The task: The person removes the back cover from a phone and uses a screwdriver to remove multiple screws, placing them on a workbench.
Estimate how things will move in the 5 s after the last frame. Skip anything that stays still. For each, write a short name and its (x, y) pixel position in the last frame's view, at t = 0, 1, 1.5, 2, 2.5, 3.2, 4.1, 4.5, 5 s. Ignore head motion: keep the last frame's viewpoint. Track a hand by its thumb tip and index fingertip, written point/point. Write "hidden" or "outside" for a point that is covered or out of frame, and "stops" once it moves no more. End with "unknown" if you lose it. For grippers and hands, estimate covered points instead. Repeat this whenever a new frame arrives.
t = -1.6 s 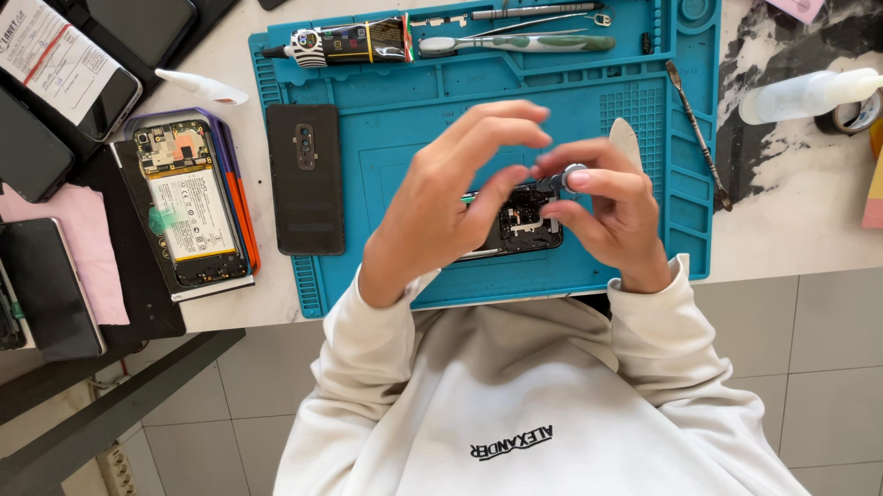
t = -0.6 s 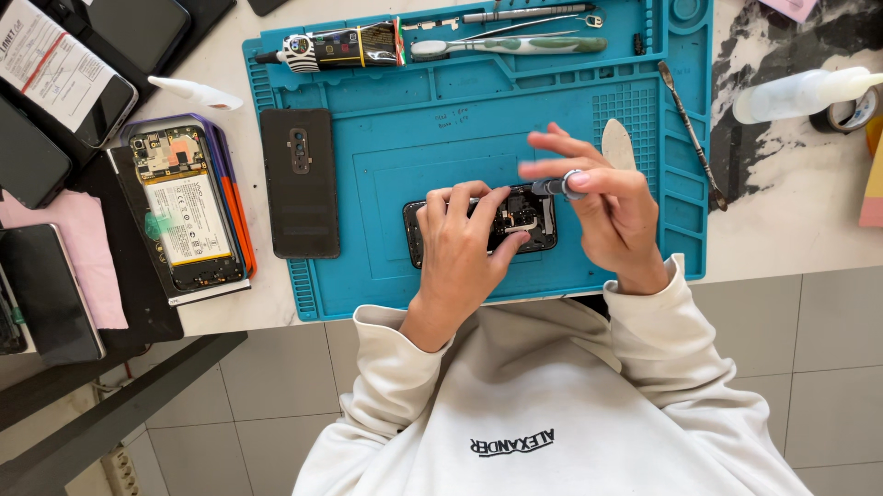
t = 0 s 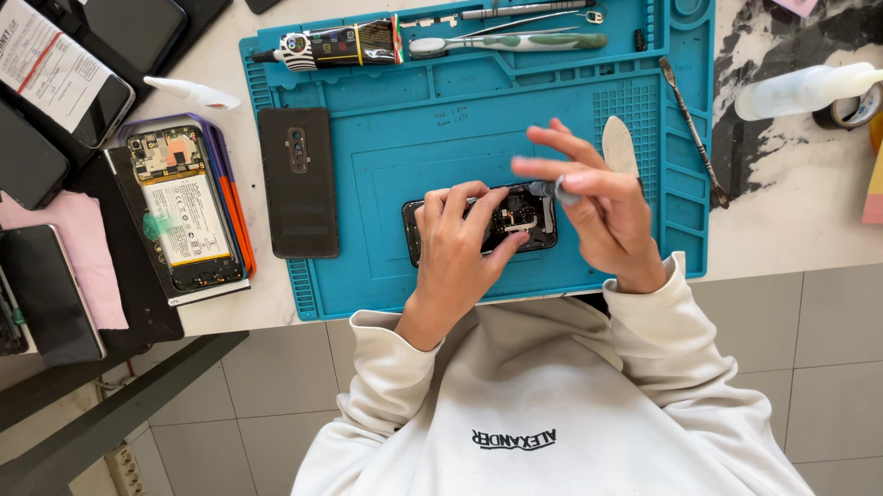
blue-grey precision screwdriver: (550, 189) (550, 186) (539, 181) (526, 192) (531, 194) (528, 190) (549, 177) (545, 180) (533, 186)
opened black phone with black internals: (480, 223) (478, 224) (470, 224) (461, 228) stops
left hand: (523, 231)/(504, 195) (521, 235)/(503, 195) (486, 256)/(493, 192) (474, 259)/(486, 185) (476, 260)/(486, 185) (482, 266)/(487, 186) (499, 202)/(496, 195) stops
right hand: (557, 197)/(559, 180) (544, 196)/(570, 173) (524, 206)/(549, 177) (522, 200)/(532, 185) (513, 206)/(539, 184) (517, 209)/(545, 184) (530, 189)/(572, 165) (527, 192)/(562, 170) (515, 205)/(540, 181)

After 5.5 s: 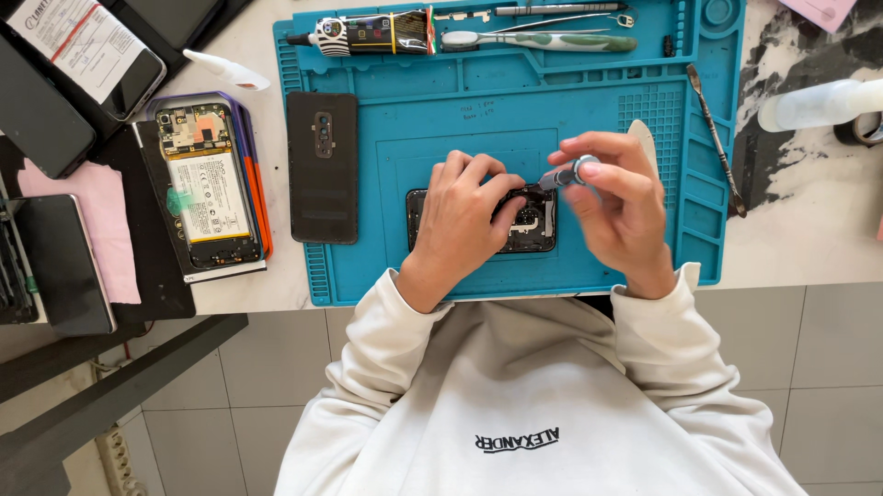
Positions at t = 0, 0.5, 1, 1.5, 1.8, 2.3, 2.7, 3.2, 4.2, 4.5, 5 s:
blue-grey precision screwdriver: (563, 175) (561, 185) (555, 185) (553, 173) (552, 177) (559, 174) (574, 182) (582, 173) (588, 182) (575, 187) (568, 189)
left hand: (520, 197)/(517, 187) (520, 195)/(518, 187) (543, 191)/(544, 132) (559, 183)/(577, 139) (571, 174)/(585, 143) (545, 171)/(538, 117) (505, 190)/(510, 176) (520, 184)/(519, 185) (469, 182)/(470, 189) (369, 165)/(373, 156) (372, 162)/(377, 140)
right hand: (564, 187)/(582, 166) (565, 196)/(574, 184) (543, 199)/(570, 167) (567, 182)/(564, 163) (557, 185)/(568, 163) (544, 202)/(568, 169) (558, 191)/(600, 169) (567, 181)/(620, 152) (567, 189)/(615, 169) (570, 201)/(594, 189) (583, 198)/(589, 182)

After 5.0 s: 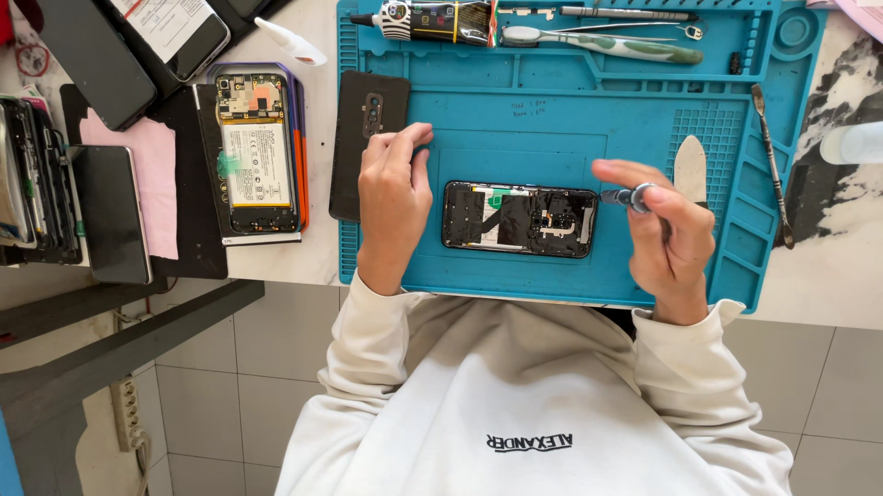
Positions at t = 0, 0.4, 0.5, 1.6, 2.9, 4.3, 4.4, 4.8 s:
blue-grey precision screwdriver: (622, 197) (630, 192) (636, 194) (640, 190) (656, 183) (634, 190) stops
left hand: (421, 149)/(429, 127) (436, 140)/(441, 127) (431, 138)/(438, 126) (404, 149)/(435, 143) (652, 182)/(699, 161) (581, 196)/(579, 198) stops
right hand: (635, 208)/(646, 192) (627, 201)/(658, 189) (624, 204)/(659, 189) (654, 201)/(668, 188) (645, 202)/(666, 179) (620, 197)/(657, 181) (651, 197)/(657, 186) (617, 206)/(652, 180)

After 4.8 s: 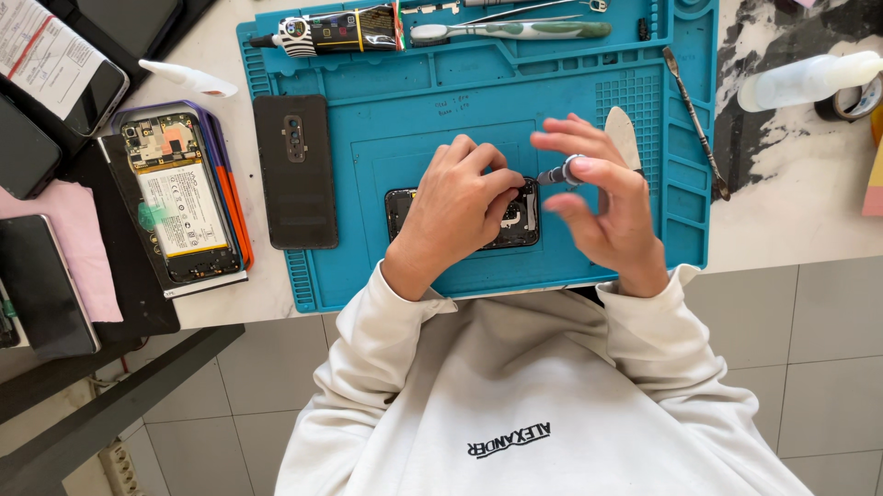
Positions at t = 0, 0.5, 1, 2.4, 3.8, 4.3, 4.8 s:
blue-grey precision screwdriver: (555, 174) (557, 178) (561, 173) (534, 195) (520, 209) (516, 223) (521, 212)
left hand: (514, 188)/(513, 190) (514, 189)/(515, 189) (513, 189)/(514, 189) (456, 216)/(460, 201) (518, 204)/(542, 200) (519, 212)/(539, 214) (543, 205)/(541, 197)
right hand: (542, 194)/(566, 166) (553, 185)/(568, 166) (555, 184)/(578, 164) (521, 211)/(556, 186) (521, 212)/(532, 203) (511, 232)/(532, 217) (516, 204)/(534, 197)

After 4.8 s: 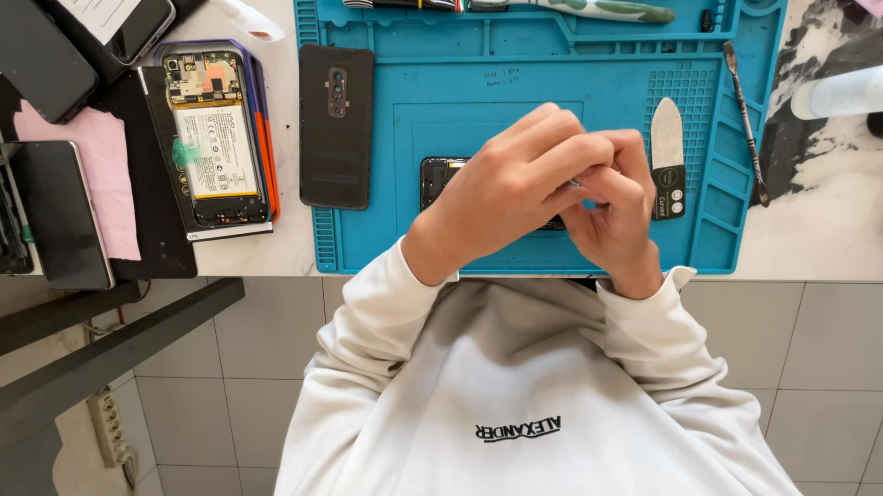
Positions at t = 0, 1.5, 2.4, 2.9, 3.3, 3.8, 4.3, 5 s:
blue-grey precision screwdriver: (573, 185) (563, 186) (588, 173) (555, 171) (544, 188) (548, 181) (539, 187) (561, 183)
left hand: (602, 177)/(602, 167) (522, 188)/(522, 171) (516, 187)/(515, 189) (418, 127)/(420, 126) (414, 124)/(415, 117) (384, 118)/(390, 97) (369, 138)/(401, 120) (558, 181)/(582, 154)
right hand: (564, 179)/(586, 172) (552, 202)/(575, 178) (575, 186)/(628, 162) (542, 182)/(572, 162) (527, 191)/(553, 183) (538, 190)/(562, 178) (529, 197)/(543, 194) (552, 193)/(567, 182)

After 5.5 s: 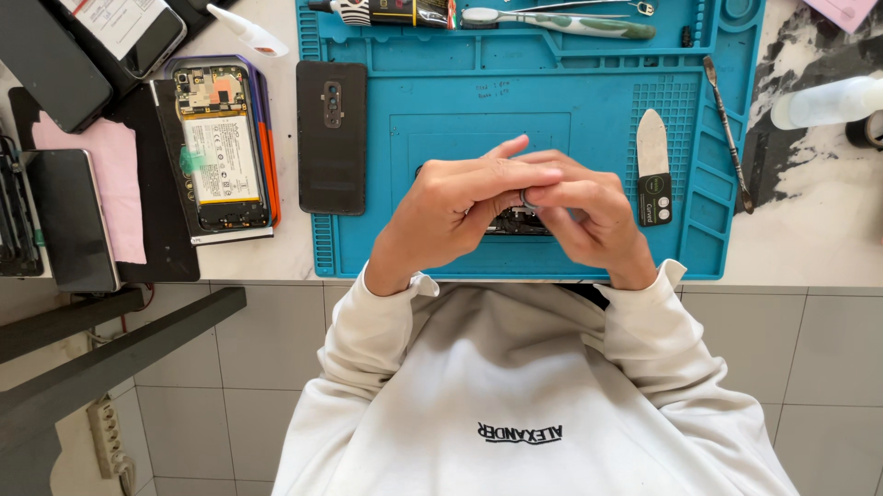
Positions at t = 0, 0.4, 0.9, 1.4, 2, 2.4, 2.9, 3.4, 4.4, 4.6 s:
blue-grey precision screwdriver: (526, 200) (520, 184) (523, 193) (517, 188) (518, 187) (520, 182) (516, 194) (519, 188) (558, 216) (553, 219)
left hand: (521, 190)/(551, 177) (536, 185)/(563, 165) (536, 195)/(560, 173) (533, 193)/(543, 153) (542, 193)/(542, 166) (493, 240)/(501, 224) (636, 426)/(627, 454) (528, 308)/(503, 290) (497, 239)/(502, 177) (497, 239)/(501, 178)
right hand: (526, 202)/(528, 196) (533, 198)/(537, 190) (528, 200)/(535, 195) (536, 203)/(528, 186) (532, 208)/(539, 182) (523, 208)/(533, 183) (524, 215)/(523, 198) (509, 209)/(529, 185) (542, 231)/(592, 209) (538, 234)/(578, 214)

